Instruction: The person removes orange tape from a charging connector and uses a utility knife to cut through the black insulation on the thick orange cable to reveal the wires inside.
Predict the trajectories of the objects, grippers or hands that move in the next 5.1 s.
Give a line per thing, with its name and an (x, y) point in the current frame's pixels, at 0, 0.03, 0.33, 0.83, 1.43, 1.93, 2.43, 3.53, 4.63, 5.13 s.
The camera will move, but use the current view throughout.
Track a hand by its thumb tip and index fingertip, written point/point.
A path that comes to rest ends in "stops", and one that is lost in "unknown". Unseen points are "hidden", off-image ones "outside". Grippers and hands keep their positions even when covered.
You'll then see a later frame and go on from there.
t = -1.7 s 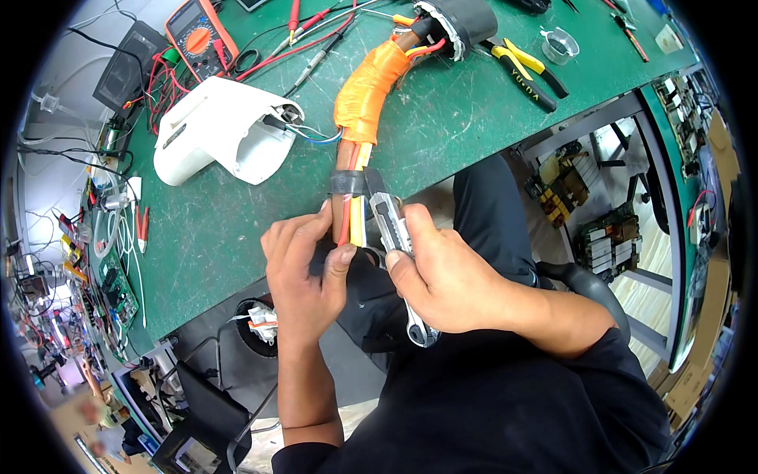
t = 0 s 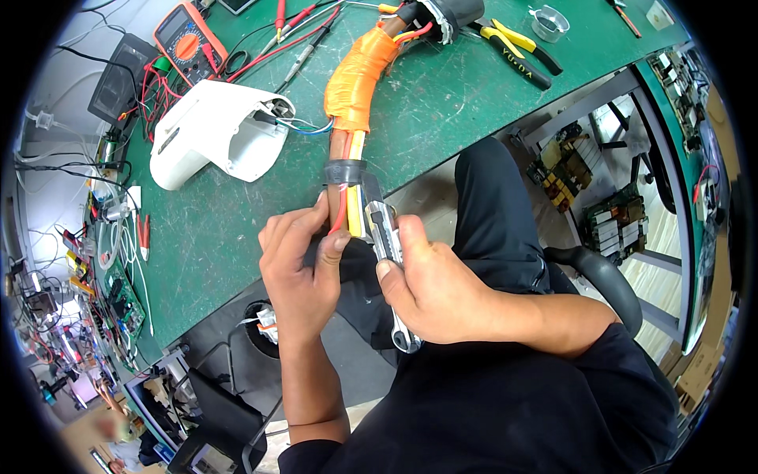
silver utility knife: (388, 249) (389, 249) (398, 255) (397, 229) (388, 235) (384, 240) (385, 244) (417, 242) (390, 233) (392, 231)
left hand: (348, 231)/(326, 201) (347, 230)/(326, 202) (348, 228)/(325, 203) (344, 227)/(325, 206) (348, 232)/(325, 206) (350, 232)/(326, 206) (350, 232)/(327, 205) (339, 199)/(327, 162) (344, 183)/(329, 159) (343, 181)/(330, 158)
right hand: (382, 268)/(402, 249) (381, 268)/(401, 249) (392, 276)/(406, 252) (393, 241)/(401, 217) (384, 254)/(404, 237) (380, 261)/(398, 241) (379, 265)/(398, 244) (413, 265)/(418, 230) (390, 254)/(393, 214) (391, 250)/(402, 228)

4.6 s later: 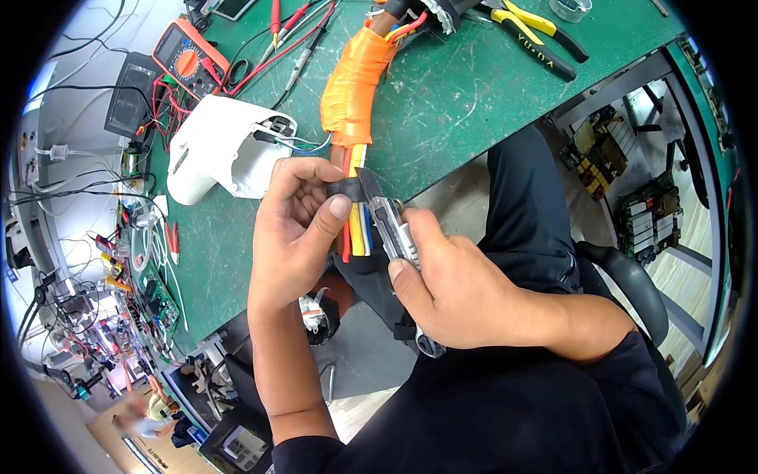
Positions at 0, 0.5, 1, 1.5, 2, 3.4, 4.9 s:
silver utility knife: (399, 246) (400, 247) (391, 249) (391, 255) (393, 267) (391, 274) (389, 252)
right hand: (399, 269)/(403, 226) (398, 267)/(411, 243) (389, 270)/(408, 251) (387, 280)/(407, 261) (389, 291)/(407, 270) (388, 300)/(399, 260) (389, 277)/(399, 239)

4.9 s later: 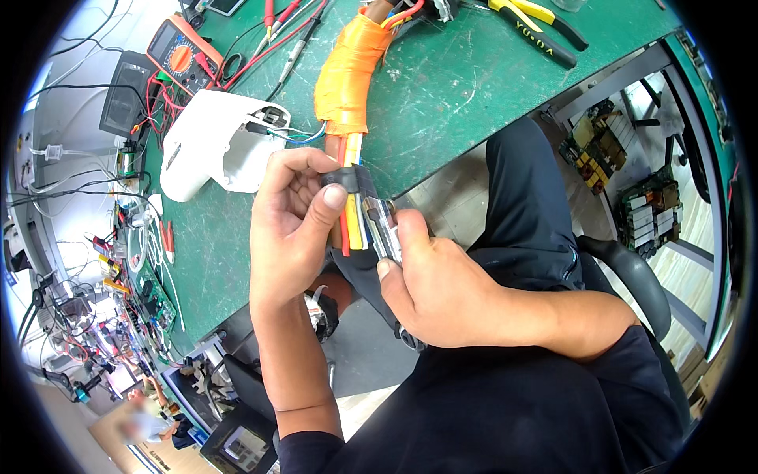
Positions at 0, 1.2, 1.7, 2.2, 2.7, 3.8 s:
charging connector with cable bundle: (352, 55) (351, 61) (333, 68) (349, 72) stops
silver utility knife: (387, 246) (470, 147) (430, 91) (450, 79) stops
black insulation ring: (340, 180) (357, 178) (335, 215) hidden hidden hidden
white wrapping scrap: hidden (338, 181) (313, 188) (354, 236) (356, 304) hidden
left hand: (343, 185)/(327, 164) (294, 181)/(294, 176) (262, 238)/(287, 222) (295, 295)/(309, 285) (342, 302)/(378, 293) (275, 327)/(285, 324)
right hand: (387, 272)/(397, 233) (487, 161)/(438, 100) (431, 112)/(399, 60) (398, 212)/(345, 211) (390, 313)/(350, 305) (458, 244)/(428, 224)

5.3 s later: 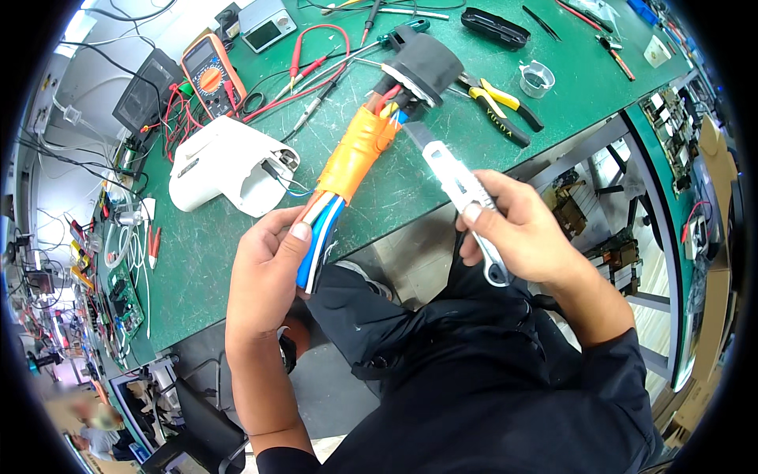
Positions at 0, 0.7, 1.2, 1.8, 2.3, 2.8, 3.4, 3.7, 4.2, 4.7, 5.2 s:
charging connector with cable bundle: (366, 139) (346, 131) (338, 138) (310, 133) (318, 138) (296, 141) (283, 153) (280, 152) (281, 155) (296, 140) (292, 139)
silver utility knife: (461, 190) (465, 147) (430, 130) (433, 112) (440, 114) (450, 118) stops
orange tape: (358, 153) (342, 145) (332, 150) (308, 139) (317, 144) (296, 148) (283, 169) (283, 166) (283, 169) (299, 144) (291, 157)
left hand: (307, 223)/(313, 210) (277, 220)/(309, 204) (317, 248)/(296, 212) (284, 247)/(258, 221) (282, 247)/(264, 226) (274, 249)/(253, 234) (279, 247)/(256, 230) (281, 246)/(256, 229) stops
right hand: (466, 203)/(451, 191) (468, 168)/(464, 138) (435, 141)/(441, 111) (450, 123)/(441, 91) (449, 126)/(441, 95) (377, 168)/(362, 146) (291, 171)/(275, 161) (292, 171)/(279, 160) (295, 171)/(284, 161) (320, 173)/(294, 166) (304, 173)/(283, 161)

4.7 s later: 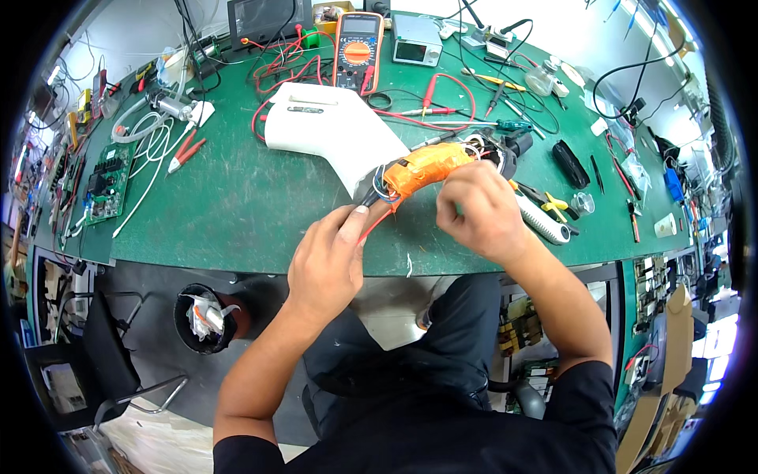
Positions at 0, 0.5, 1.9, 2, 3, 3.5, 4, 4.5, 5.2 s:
charging connector with cable bundle: (429, 164) (425, 160) (434, 161) (434, 161) (456, 259) (417, 300) (414, 286) (387, 281) (335, 282)
white plastic connector housing: (332, 124) (332, 124) (332, 124) (332, 124) (342, 140) (340, 151) (343, 147) (358, 137) (350, 143)
orange tape: (423, 167) (410, 172) (423, 169) (423, 169) (451, 258) (411, 295) (408, 282) (382, 275) (334, 278)
left hand: (354, 241)/(361, 206) (353, 238)/(357, 206) (351, 231)/(353, 206) (351, 232)/(353, 207) (349, 245)/(358, 212) (430, 366)/(415, 322) (332, 282)/(315, 275) (309, 227)/(294, 212) (353, 361)/(343, 306)
right hand: (440, 201)/(441, 186) (433, 195)/(429, 175) (466, 187)/(474, 165) (469, 186)/(484, 159) (471, 317)/(484, 290) (414, 341)/(436, 312) (424, 315)/(420, 305) (396, 319)/(392, 296) (354, 297)/(343, 256)

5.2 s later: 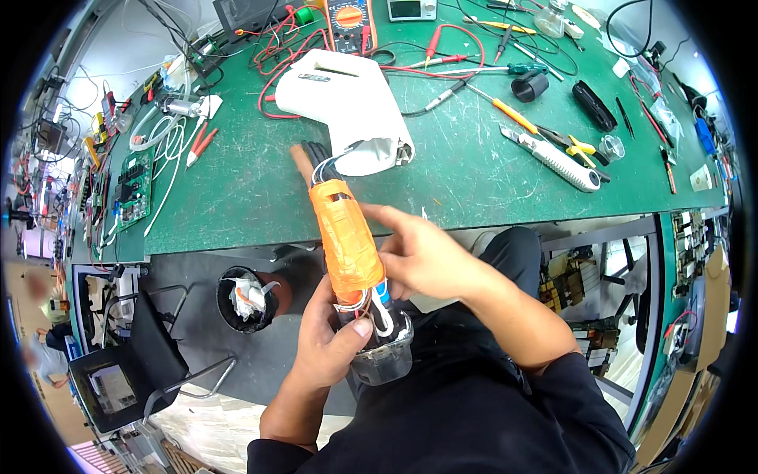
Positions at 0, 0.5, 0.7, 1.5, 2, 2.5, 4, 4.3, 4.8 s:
charging connector with cable bundle: (348, 244) (337, 240) (337, 240) (389, 249) (381, 234) (371, 232) (353, 168) (407, 241) (401, 243)
white plastic connector housing: (345, 104) (341, 103) (341, 102) (354, 106) (360, 110) stops
orange tape: (347, 241) (336, 236) (336, 235) (379, 221) (365, 251) (375, 237) hidden (358, 239) (366, 264)
left hand: (368, 324)/(362, 269) (354, 324)/(362, 284) (351, 321)/(365, 284) (397, 314)/(396, 292) (408, 305)/(403, 275) (392, 304)/(407, 275) (413, 310)/(412, 294) (418, 292)/(414, 277) (420, 303)/(417, 279)
right hand: (372, 258)/(360, 219) (328, 251)/(314, 234) (321, 248)/(303, 239) (410, 182)/(404, 181) (406, 314)/(388, 301) (348, 252)/(307, 234) (338, 320)/(330, 294) (301, 370)/(297, 352) (458, 225)/(439, 229)

